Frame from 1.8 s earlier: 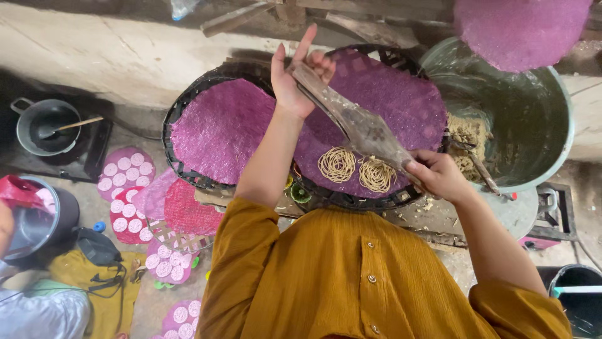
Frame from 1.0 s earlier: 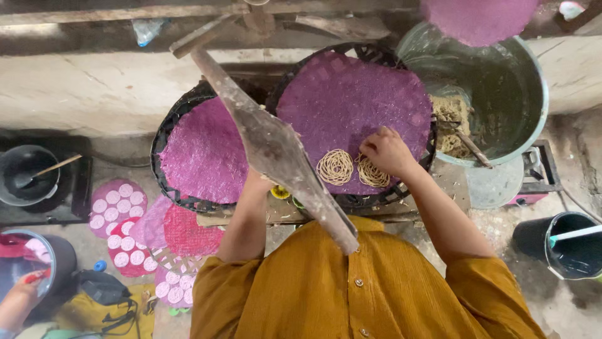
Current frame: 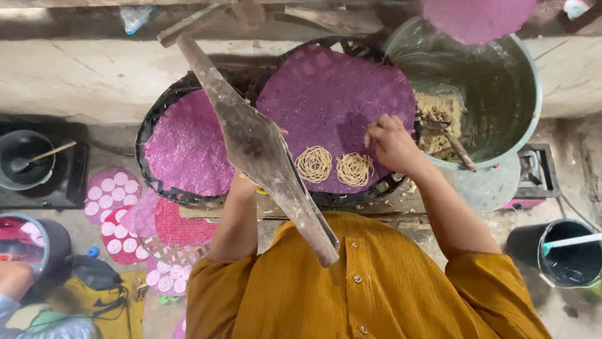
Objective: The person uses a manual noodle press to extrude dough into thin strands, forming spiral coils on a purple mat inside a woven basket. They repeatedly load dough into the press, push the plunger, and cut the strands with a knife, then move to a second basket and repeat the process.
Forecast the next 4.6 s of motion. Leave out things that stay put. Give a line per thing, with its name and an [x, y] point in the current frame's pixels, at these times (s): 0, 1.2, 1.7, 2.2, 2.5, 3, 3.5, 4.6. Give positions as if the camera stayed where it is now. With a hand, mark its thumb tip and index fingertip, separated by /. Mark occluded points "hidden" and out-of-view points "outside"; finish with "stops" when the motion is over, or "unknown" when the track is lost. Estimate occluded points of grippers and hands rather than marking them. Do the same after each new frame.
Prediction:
dark wooden press half with metal barrel: [268, 165] [439, 108] [389, 90] [373, 97] [361, 97] [369, 84] [385, 87] [362, 117]
wooden press handle with white plunger: [252, 146] [537, 79] [495, 54] [484, 53] [474, 58] [480, 52] [487, 62] [424, 132]
wooden dough spatula: [455, 146] [455, 146] [455, 146] [455, 146] [455, 146] [455, 146] [455, 146] [441, 148]
left hand: [283, 155]/[281, 135] [470, 109]/[474, 82] [423, 84]/[412, 59] [412, 85]/[396, 68] [402, 90]/[385, 72] [410, 79]/[397, 59] [428, 80]/[419, 60] [387, 122]/[384, 98]
right hand: [379, 140]/[370, 141] [599, 77]/outside [408, 85]/[404, 79] [412, 17]/[398, 2] [403, 16]/outside [381, 25]/[370, 38] [419, 121]/[418, 86] [416, 128]/[421, 130]

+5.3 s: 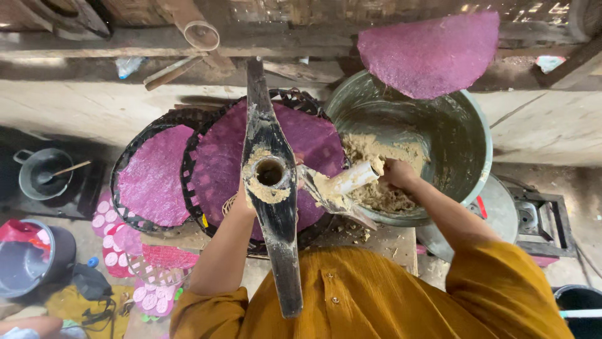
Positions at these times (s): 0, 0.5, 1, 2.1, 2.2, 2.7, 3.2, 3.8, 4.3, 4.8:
dark wooden press half with metal barrel: [270, 173] [283, 176] [278, 184] [355, 163] [361, 165] [359, 163] [350, 148] [363, 151] [382, 152] [363, 144]
wooden press handle with white plunger: [334, 191] [345, 195] [342, 197] [386, 196] [391, 195] [386, 196] [373, 179] [369, 194] [403, 237] [380, 191]
wooden dough spatula: [416, 181] [423, 167] [391, 178] [447, 159] [439, 174] [440, 151] [465, 140] [431, 152] [387, 153] [419, 173]
left hand: [277, 166]/[291, 153] [280, 161]/[302, 155] [281, 176]/[294, 159] [355, 171]/[352, 162] [357, 172]/[351, 160] [354, 171]/[349, 160] [347, 151]/[341, 143] [353, 154]/[347, 145] [367, 160]/[363, 145] [358, 142]/[351, 132]
right hand: [375, 178]/[382, 169] [418, 170]/[413, 165] [379, 182]/[379, 175] [477, 170]/[459, 166] [465, 172]/[449, 164] [455, 147]/[442, 122] [468, 137]/[474, 128] [435, 152]/[437, 144] [411, 171]/[415, 167] [426, 180]/[436, 170]

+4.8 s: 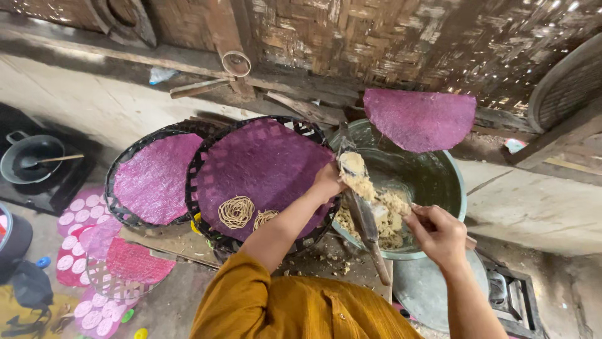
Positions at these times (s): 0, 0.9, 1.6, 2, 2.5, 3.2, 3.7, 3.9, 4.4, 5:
dark wooden press half with metal barrel: [356, 181] [382, 193] [283, 166] [265, 196] [278, 192] [291, 209] [314, 200] [320, 197] [307, 188] [313, 195]
wooden press handle with white plunger: [365, 226] [365, 221] [354, 225] [336, 192] [296, 182] [329, 193] [339, 191] [346, 189] [339, 189] [341, 201]
wooden dough spatula: [403, 205] [457, 197] [429, 239] stops
left hand: [351, 178]/[346, 168] [360, 186]/[360, 176] [293, 190]/[312, 145] [274, 214]/[284, 182] [283, 209]/[288, 187] [256, 151]/[289, 91] [260, 108]/[281, 116] [263, 106]/[281, 118] [248, 98]/[267, 119] [270, 115]/[281, 132]
right hand: [407, 215]/[417, 208] [473, 205]/[481, 191] [383, 230]/[327, 218] [334, 215]/[349, 158] [289, 230]/[310, 177] [374, 251]/[334, 231] [370, 226]/[361, 229] [381, 233]/[374, 233] [373, 238]/[373, 228] [368, 247]/[371, 239]

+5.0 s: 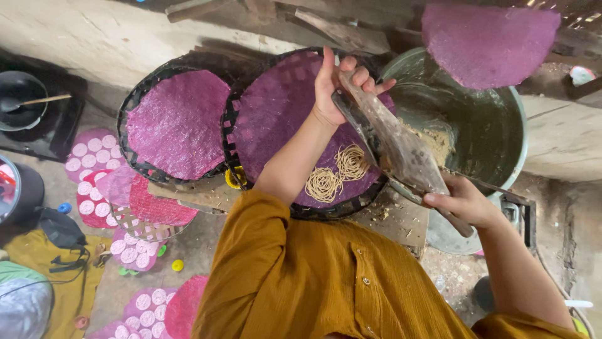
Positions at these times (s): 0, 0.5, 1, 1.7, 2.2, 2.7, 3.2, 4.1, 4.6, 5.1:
dark wooden press half with metal barrel: [372, 146] [347, 134] [334, 122] [316, 132] [360, 122] [373, 119] [376, 114] [399, 126] [434, 132] [431, 163]
wooden press handle with white plunger: [406, 153] [374, 125] [362, 115] [345, 131] [385, 118] [394, 113] [403, 113] [417, 123] [457, 124] [514, 189]
left hand: [323, 47]/[343, 71] [270, 20]/[316, 9] [247, 27]/[287, 7] [228, 38]/[272, 17] [280, 10]/outside [311, 7]/outside [312, 13]/outside [332, 27]/[376, 23] [424, 141]/[420, 135] [415, 161]/[412, 155]
right hand: [429, 199]/[424, 187] [407, 159]/[393, 165] [392, 151]/[392, 149] [376, 165]/[375, 161] [425, 152]/[408, 165] [428, 139]/[423, 158] [436, 145]/[435, 146] [443, 161]/[436, 158] [480, 135]/[508, 101] [537, 168]/[572, 134]

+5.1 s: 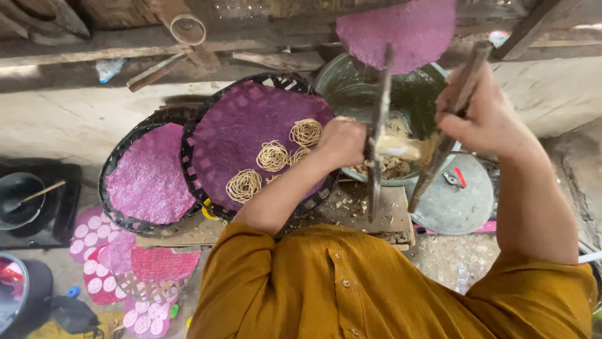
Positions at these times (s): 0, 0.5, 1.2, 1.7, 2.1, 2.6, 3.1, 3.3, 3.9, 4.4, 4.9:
dark wooden press half with metal barrel: [376, 143] [313, 124] [285, 131] [302, 129] [295, 131] [285, 133] [286, 134] [286, 134] [284, 133] [283, 136] [281, 140]
wooden press handle with white plunger: [437, 139] [401, 104] [365, 120] [376, 123] [370, 123] [360, 121] [360, 126] [361, 125] [362, 122] [362, 126] [359, 129]
wooden dough spatula: hidden hidden [445, 156] [444, 163] [443, 169] [436, 158] [428, 147] [429, 150] [431, 156] [433, 162] [418, 153]
left hand: [362, 146]/[358, 141] [350, 130]/[343, 116] [326, 134]/[314, 117] [340, 133]/[329, 115] [333, 133]/[322, 115] [324, 133]/[315, 120] [324, 136]/[314, 123] [324, 135]/[315, 122] [322, 136]/[313, 123] [322, 140]/[312, 125] [319, 143]/[309, 127]
right hand: [448, 115]/[460, 77] [449, 118]/[450, 102] [424, 158]/[426, 156] [371, 170]/[373, 170] [406, 169]/[403, 165] [346, 153]/[335, 141] [398, 156]/[410, 151] [381, 156]/[380, 153] [354, 164]/[351, 165] [395, 164]/[395, 162] [374, 161]/[375, 159]

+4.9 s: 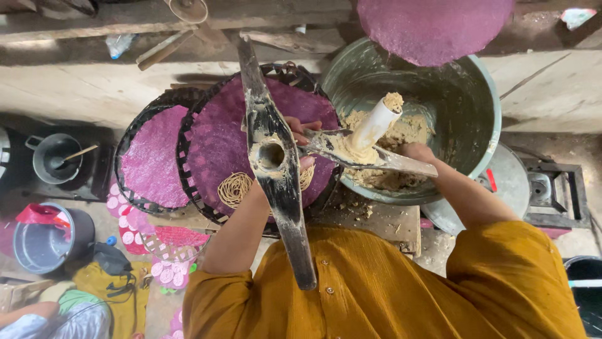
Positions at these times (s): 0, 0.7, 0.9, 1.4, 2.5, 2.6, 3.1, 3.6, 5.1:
dark wooden press half with metal barrel: [271, 156] [269, 153] [316, 144] [273, 152] [267, 165] [266, 165] [344, 138] [368, 133] [388, 138]
wooden press handle with white plunger: [360, 149] [338, 180] [351, 183] [330, 181] [325, 182] [324, 182] [371, 172] hidden [381, 185]
wooden dough spatula: [442, 158] [416, 142] [447, 125] [433, 160] [382, 164] [387, 159] [457, 119] [445, 104] [421, 128]
left hand: [314, 160]/[303, 144] [300, 162]/[297, 145] [324, 155]/[324, 140] [296, 172]/[294, 149] [283, 180]/[290, 150] [280, 181]/[287, 152] [343, 152]/[343, 136] [361, 137]/[354, 125] [371, 146]/[369, 133]
right hand: [390, 161]/[393, 157] [429, 156]/[425, 151] [475, 139]/[465, 129] [441, 164]/[444, 160] [368, 167]/[371, 163] [379, 162]/[380, 158] [479, 139]/[480, 120] [384, 141]/[380, 136] [407, 140]/[432, 131]

